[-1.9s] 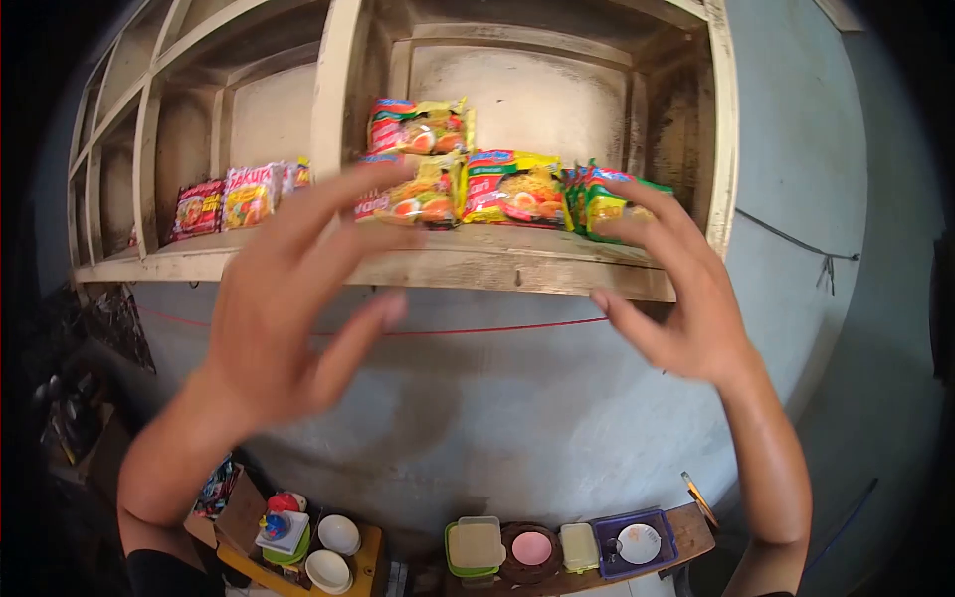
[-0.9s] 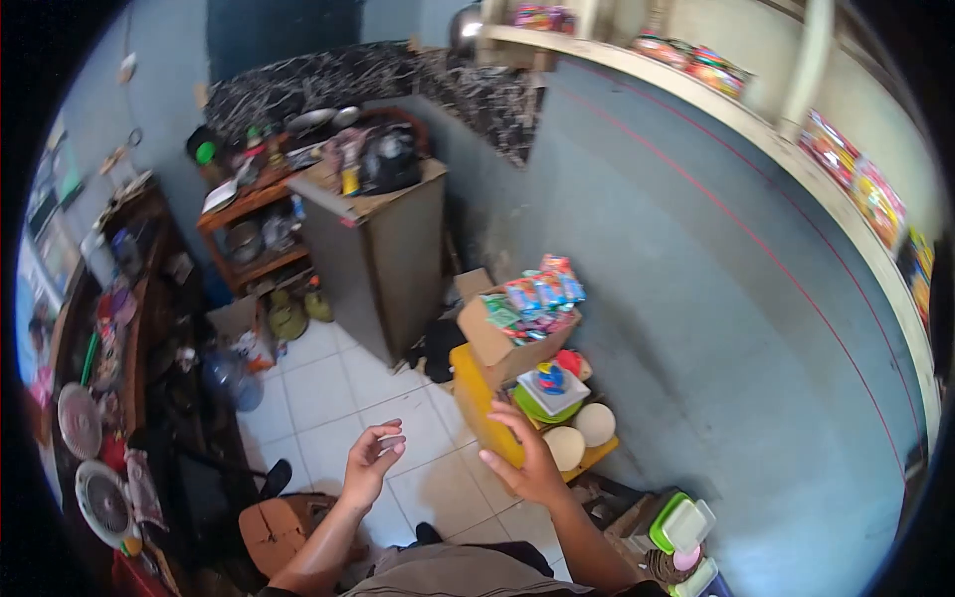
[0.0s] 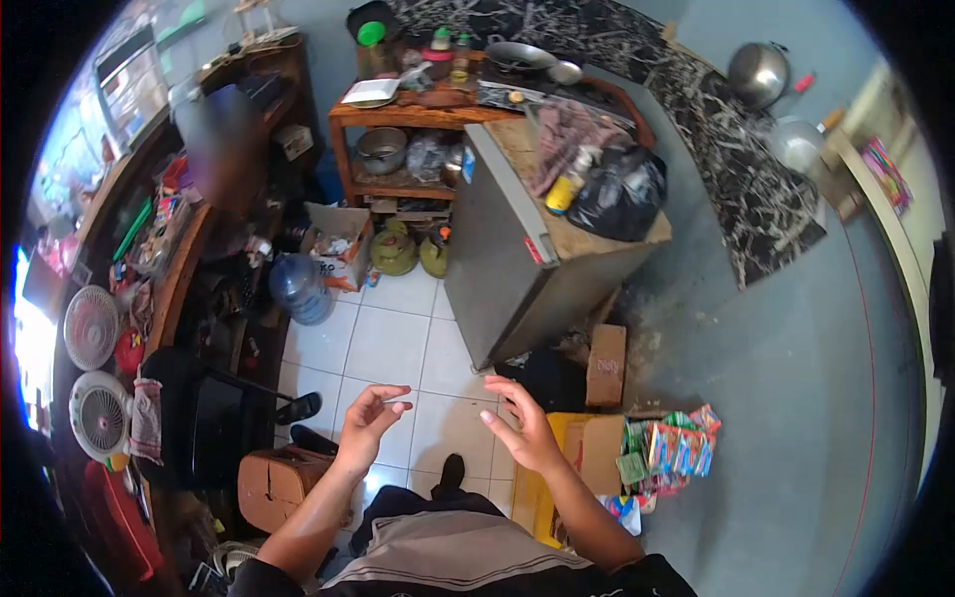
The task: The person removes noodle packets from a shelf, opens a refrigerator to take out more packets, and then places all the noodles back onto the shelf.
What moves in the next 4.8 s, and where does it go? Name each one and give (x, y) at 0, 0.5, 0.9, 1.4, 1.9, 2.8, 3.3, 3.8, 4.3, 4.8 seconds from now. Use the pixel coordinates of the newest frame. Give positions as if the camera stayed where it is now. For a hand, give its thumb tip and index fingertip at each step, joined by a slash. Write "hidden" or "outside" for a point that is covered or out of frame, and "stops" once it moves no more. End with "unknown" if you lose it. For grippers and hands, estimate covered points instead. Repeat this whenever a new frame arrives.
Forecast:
grey refrigerator door: (489, 254) (489, 254) (489, 254) (489, 254) (515, 287) (512, 280) (515, 276) (498, 274) (485, 284) (459, 331)
left hand: (402, 407)/(402, 395) (319, 291)/(322, 286) (352, 192)/(356, 190) (449, 140)/(452, 135) (466, 144)/(479, 131) (463, 154)/(485, 135) (474, 161)/(489, 138) (433, 168)/(447, 147) (371, 196)/(398, 176) (371, 201)/(387, 207)

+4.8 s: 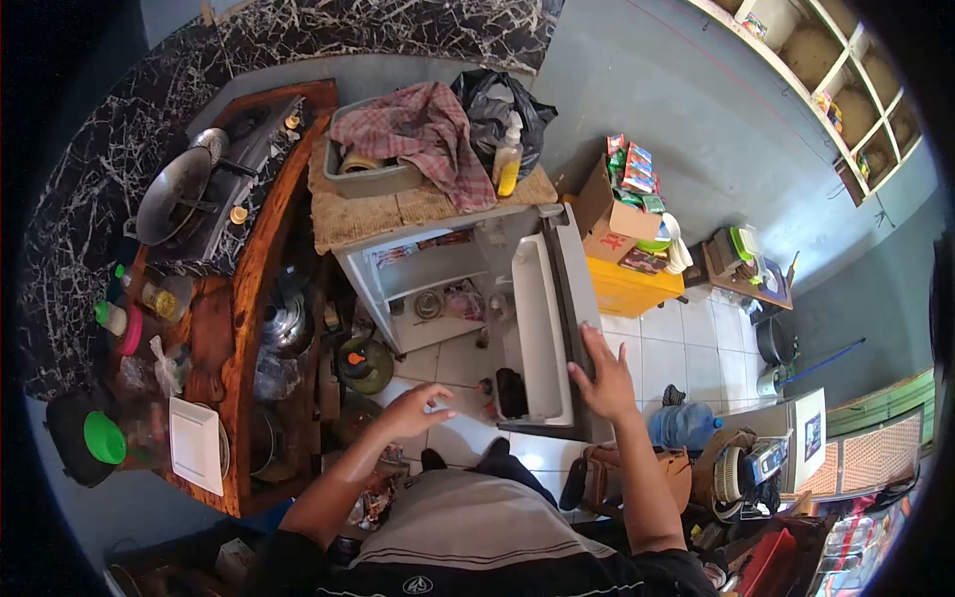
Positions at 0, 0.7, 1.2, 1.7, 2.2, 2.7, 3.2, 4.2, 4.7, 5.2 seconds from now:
grey refrigerator door: (555, 321) (579, 308) (601, 300) (605, 298) (622, 324) stops
green Indomie noodle packet: hidden hidden hidden hidden hidden hidden hidden (421, 221) (426, 255) (468, 332)
left hand: (454, 417)/(450, 398) (514, 405)/(506, 392) (474, 379)/(470, 373) (437, 321)/(431, 314) (398, 248)/(388, 229) (397, 224)/(385, 208) (399, 222)/(390, 209) (401, 217)/(396, 207) (410, 248)/(416, 249) (448, 325)/(454, 320)
right hand: (571, 369)/(586, 326) (631, 309)/(655, 279) (647, 275)/(664, 254) (645, 312)/(658, 305) (506, 351)/(507, 344) (499, 338)/(497, 332) (501, 338)/(498, 333) (499, 337)/(497, 332) (497, 338)/(495, 332) (461, 349)/(472, 327)

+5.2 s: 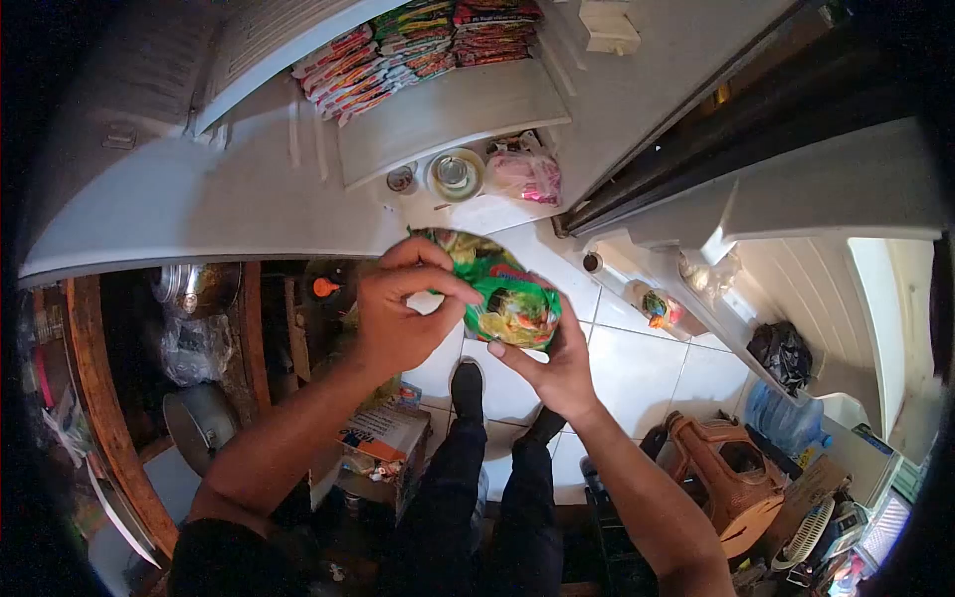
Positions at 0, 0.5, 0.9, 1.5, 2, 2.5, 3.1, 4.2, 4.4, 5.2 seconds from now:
green Indomie noodle packet: (513, 307) (533, 356) (587, 345) (639, 436) hidden hidden hidden hidden hidden hidden
green Indomie noodle packet: (460, 254) (438, 332) (527, 419) (538, 527) outside hidden hidden hidden hidden hidden
left hand: (453, 292)/(468, 285) (409, 362)/(390, 326) (504, 463)/(473, 401) (488, 550)/(485, 521) outside unknown
right hand: (492, 350)/(528, 277) (521, 380)/(526, 362) (573, 398)/(553, 377) (615, 506)/(618, 449) unknown

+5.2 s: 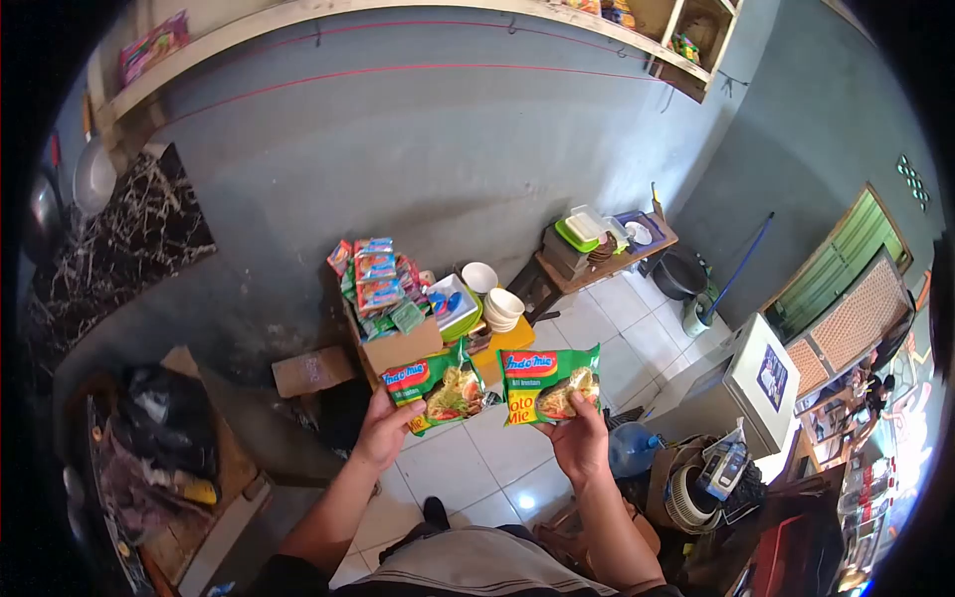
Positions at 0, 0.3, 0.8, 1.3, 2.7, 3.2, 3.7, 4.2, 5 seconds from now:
green Indomie noodle packet: (549, 385) (603, 348) (675, 294) (664, 228) (723, 99) (721, 63) (688, 51) stops
green Indomie noodle packet: (436, 388) (483, 350) (586, 276) (583, 222) (670, 101) (699, 59) (692, 31) (680, 20) (658, 20)
left hand: (420, 404)/(413, 367) (475, 360)/(466, 329) (590, 284)/(575, 257) (590, 229)/(571, 200) (676, 110)/(670, 88) (697, 63)/(700, 46) (692, 33)/(688, 18) (680, 21)/(676, 6) (659, 18)/(649, 4)
right hand: (574, 394)/(567, 374) (625, 357)/(616, 342) (685, 306)/(680, 294) (678, 235)/(671, 225) (730, 102)/(737, 91) (729, 64)/(734, 56) (702, 52)/(703, 44) (701, 65)/(699, 54) (699, 63)/(700, 56)

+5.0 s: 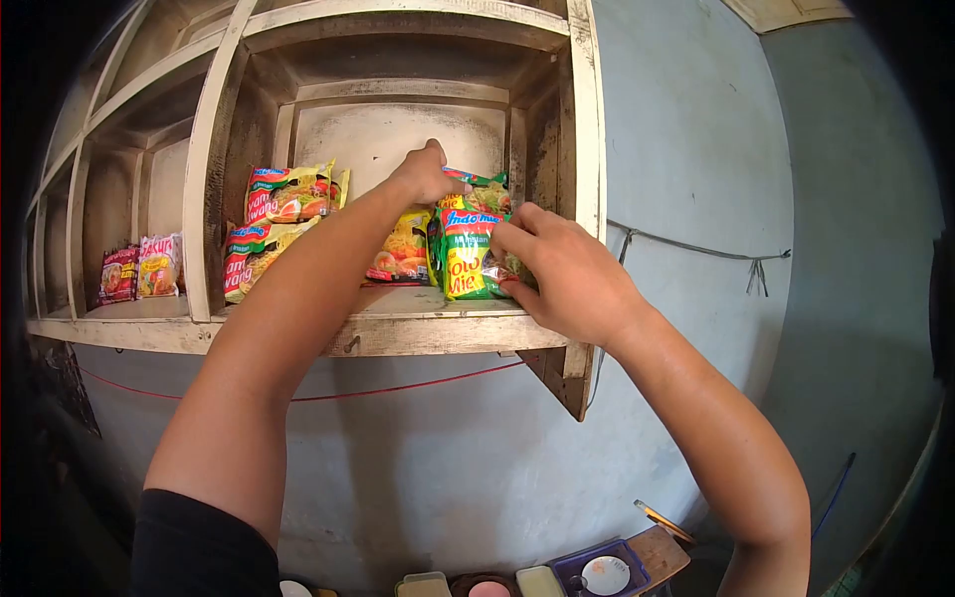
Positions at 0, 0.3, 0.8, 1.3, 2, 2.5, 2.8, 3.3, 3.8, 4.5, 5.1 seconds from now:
left hand: (470, 188)/(441, 166) (470, 184)/(440, 169) (447, 148)/(430, 138) (229, 586)/(212, 575) unknown
right hand: (510, 273)/(504, 243) (515, 279)/(514, 265) (484, 331)/(487, 292) outside unknown

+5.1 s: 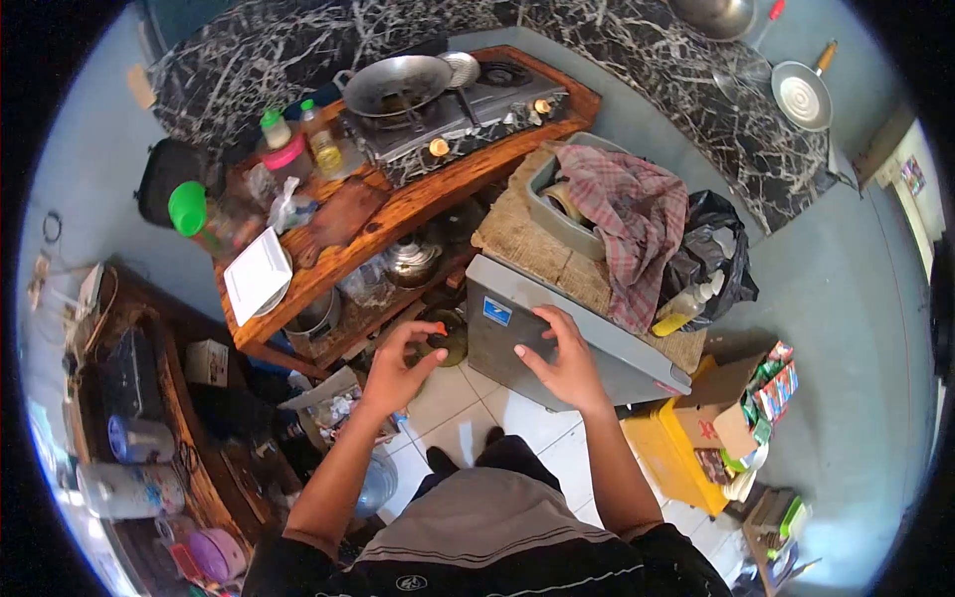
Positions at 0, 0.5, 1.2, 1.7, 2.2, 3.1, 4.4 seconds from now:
grey refrigerator door: (564, 346) (573, 353) (570, 352) (569, 381) (576, 437) (617, 468) (603, 438)
left hand: (444, 354)/(432, 330) (494, 309)/(494, 269) (488, 295)/(494, 261) (447, 378)/(460, 343) (433, 435)/(440, 418) (477, 485)/(496, 481) (547, 259)/(533, 243)
right hand: (521, 350)/(538, 311) (507, 326)/(525, 288) (505, 289)/(531, 281) (495, 340)/(510, 352) (516, 433)/(518, 459) (620, 526)/(613, 538) (534, 447)/(539, 450)

